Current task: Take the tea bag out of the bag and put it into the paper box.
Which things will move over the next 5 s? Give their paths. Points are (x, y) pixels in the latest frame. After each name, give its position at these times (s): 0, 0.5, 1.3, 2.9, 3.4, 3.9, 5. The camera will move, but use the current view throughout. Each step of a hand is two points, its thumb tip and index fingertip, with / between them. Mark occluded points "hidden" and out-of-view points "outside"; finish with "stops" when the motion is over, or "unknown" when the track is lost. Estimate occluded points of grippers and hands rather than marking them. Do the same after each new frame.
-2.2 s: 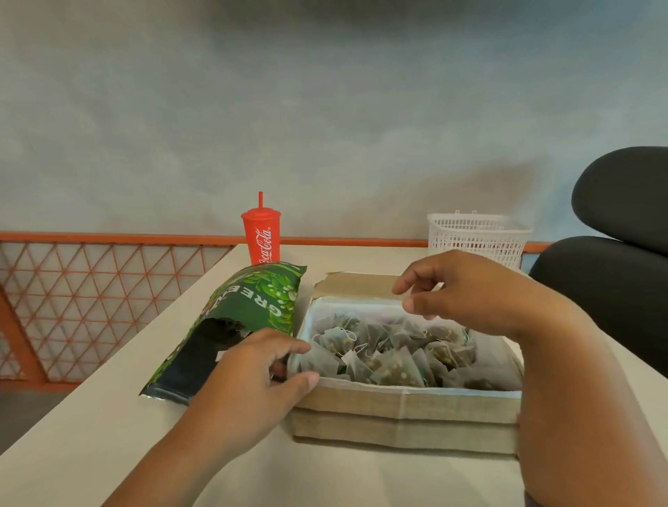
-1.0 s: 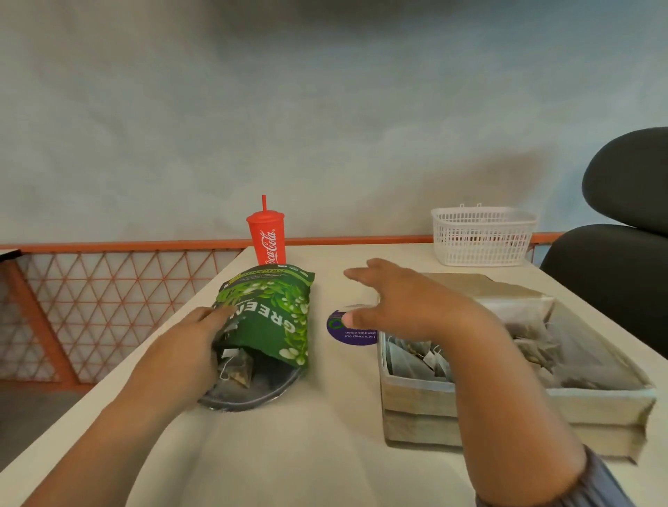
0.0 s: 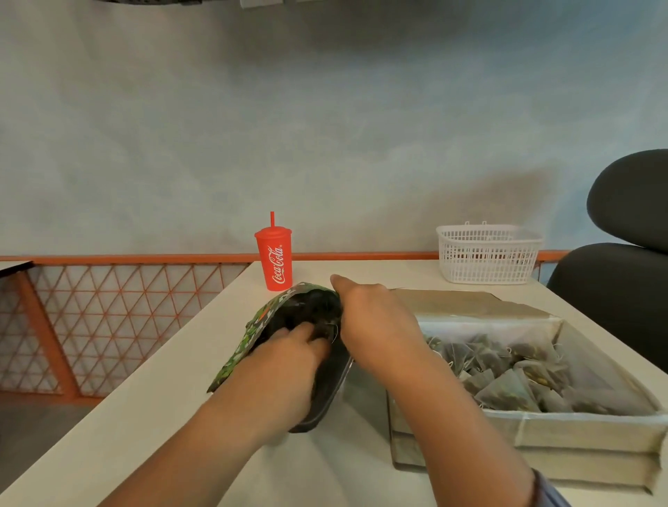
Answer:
green tea pouch: (287, 340) (315, 349) (333, 358) (309, 306) (263, 340) (322, 317) (315, 348)
pyramid tea bag: (275, 366) (311, 341) (427, 306) hidden hidden hidden hidden
pyramid tea bag: hidden hidden hidden hidden hidden (328, 330) (403, 289)
left hand: (313, 362)/(336, 330) (304, 314)/(314, 321) (346, 358)/(349, 302) (340, 331)/(344, 312) unknown
right hand: (347, 300)/(329, 279) (353, 314)/(338, 297) (420, 278)/(417, 281) (348, 310)/(321, 248) (317, 343)/(262, 288) (351, 296)/(329, 257) (412, 283)/(391, 281)

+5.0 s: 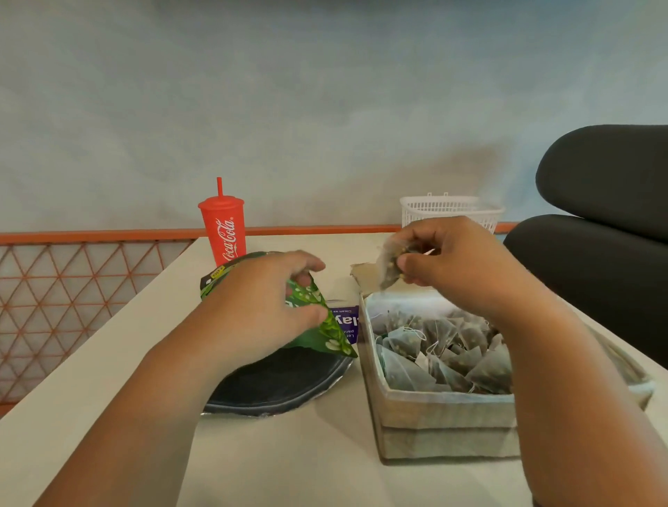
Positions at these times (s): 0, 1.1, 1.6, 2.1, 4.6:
green tea pouch: (287, 340) (285, 333) (284, 333) (282, 330) (229, 328)
cardboard box of tea bags: (485, 371) (485, 371) (492, 365) (455, 333) (437, 324)
pyramid tea bag: (390, 264) (386, 326) stops
left hand: (333, 305)/(334, 254) (289, 325)/(311, 284) (291, 323)/(313, 280) (273, 300)/(294, 268) (256, 332)/(259, 323)
right hand: (399, 257)/(377, 255) (402, 297)/(382, 284) (380, 389)/(374, 366) (384, 337)/(359, 347) (295, 326)/(228, 267)

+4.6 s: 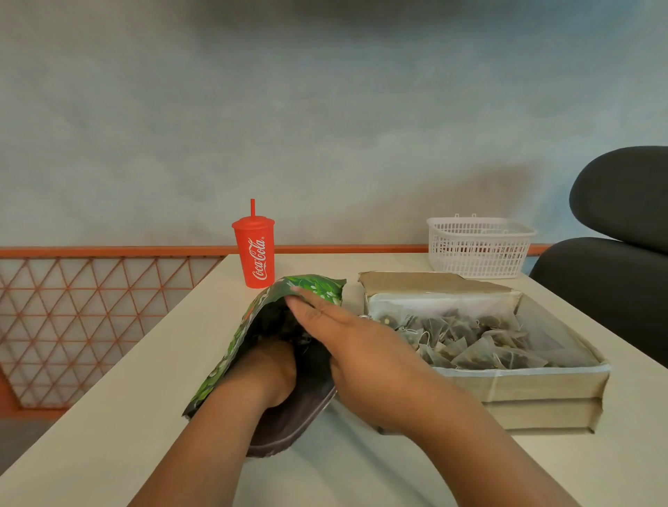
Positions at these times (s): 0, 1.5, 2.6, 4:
green tea pouch: (271, 350) (291, 358) (316, 371) (316, 371)
pyramid tea bag: hidden (314, 404) (377, 338) (406, 331)
pyramid tea bag: hidden (310, 327) (307, 308) (349, 324)
left hand: (288, 352)/(290, 343) (317, 287)/(322, 306) (298, 261)/(323, 247) (340, 261)/(349, 281)
right hand: (334, 350)/(271, 289) (334, 347)/(309, 300) (356, 318)/(354, 325) (388, 318)/(393, 313)

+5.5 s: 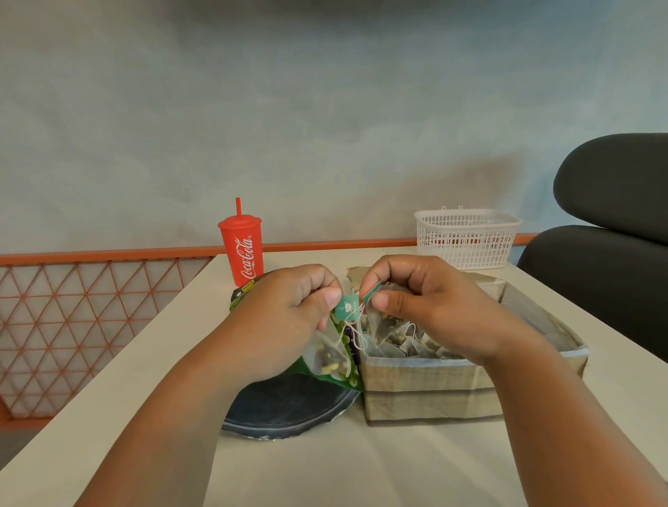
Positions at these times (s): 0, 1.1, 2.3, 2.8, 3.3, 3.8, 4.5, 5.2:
green tea pouch: (295, 374) (295, 374) (295, 374) (295, 374) (295, 374) (295, 374) (294, 350) (291, 326)
pyramid tea bag: (382, 324) (380, 322) (385, 319) (489, 299) (493, 322) hidden hidden hidden
pyramid tea bag: (328, 355) (326, 360) (331, 331) (333, 313) (343, 315) (382, 318) (436, 325) (436, 325)
left hand: (337, 282)/(333, 319) (346, 292)/(348, 322) (342, 291)/(331, 318) (338, 286)/(341, 296) (347, 296)/(361, 299) (379, 303)/(392, 299) (273, 353)/(312, 294) (273, 261)/(290, 263)
right hand: (365, 299)/(359, 303) (356, 296)/(353, 296) (365, 292)/(374, 290) (468, 266)/(467, 273) (516, 281)/(507, 255) (365, 315)/(361, 305) (463, 272)/(443, 263) (342, 301)/(308, 255)

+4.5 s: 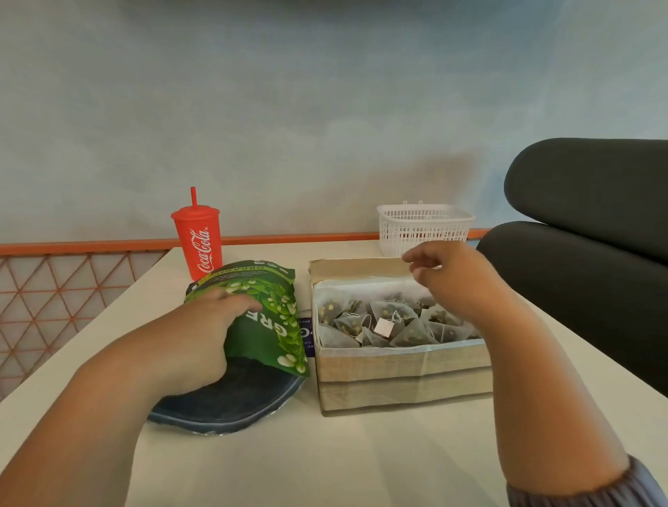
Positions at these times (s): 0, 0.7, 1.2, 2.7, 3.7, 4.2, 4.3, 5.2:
green tea pouch: (245, 345) (239, 320) (212, 329) (198, 343) (203, 341) (213, 333) (215, 330) (225, 358)
pyramid tea bag: hidden hidden hidden hidden hidden (255, 349) (261, 338) (287, 287)
left hand: (224, 349)/(267, 288) (219, 252)/(237, 254) (269, 319)/(276, 308) (226, 372)/(231, 367) (246, 342)/(261, 321) (239, 337)/(249, 349) (243, 326)/(252, 338) (270, 279)/(272, 271)
right hand: (415, 264)/(397, 256) (295, 293)/(260, 246) (284, 301)/(234, 251) (270, 318)/(217, 275) (277, 312)/(225, 270) (289, 307)/(242, 260) (289, 305)/(249, 258) (287, 287)/(278, 288)

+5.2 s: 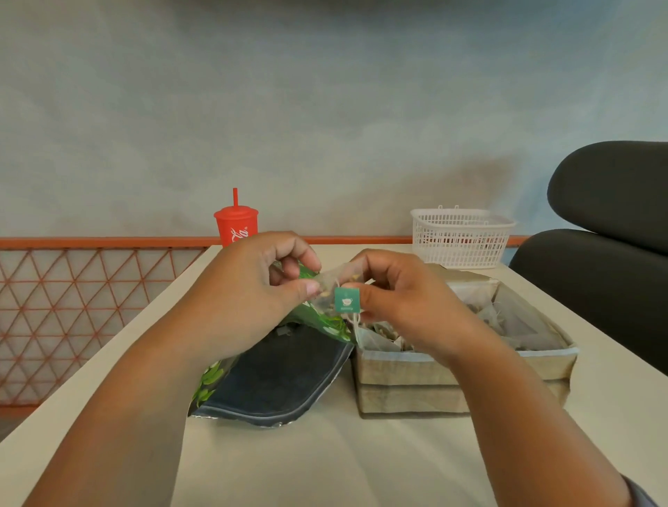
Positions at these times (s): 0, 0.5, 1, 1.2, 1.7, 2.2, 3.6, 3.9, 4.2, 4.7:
green tea pouch: (277, 353) (283, 342) (295, 334) (295, 334) (299, 324) (305, 328) (280, 296) (244, 335) (229, 344) (249, 336)
pyramid tea bag: (334, 287) (448, 276) (483, 275) (484, 320) hidden hidden hidden hidden hidden hidden
left hand: (319, 279)/(323, 271) (263, 330)/(293, 270) (269, 280)/(295, 256) (270, 282)/(295, 261) (287, 260)/(289, 246) (291, 265)/(295, 254) (325, 289)/(331, 283) (298, 341)/(292, 331) (290, 330)/(286, 292) (306, 333)/(304, 317)
right hand: (336, 287)/(328, 288) (449, 259)/(447, 264) (505, 270)/(493, 257) (514, 279)/(501, 252) (479, 280)/(467, 267) (467, 314)/(462, 320) (346, 279)/(311, 226) (318, 321)/(272, 267) (300, 335)/(248, 286) (324, 302)/(274, 265)

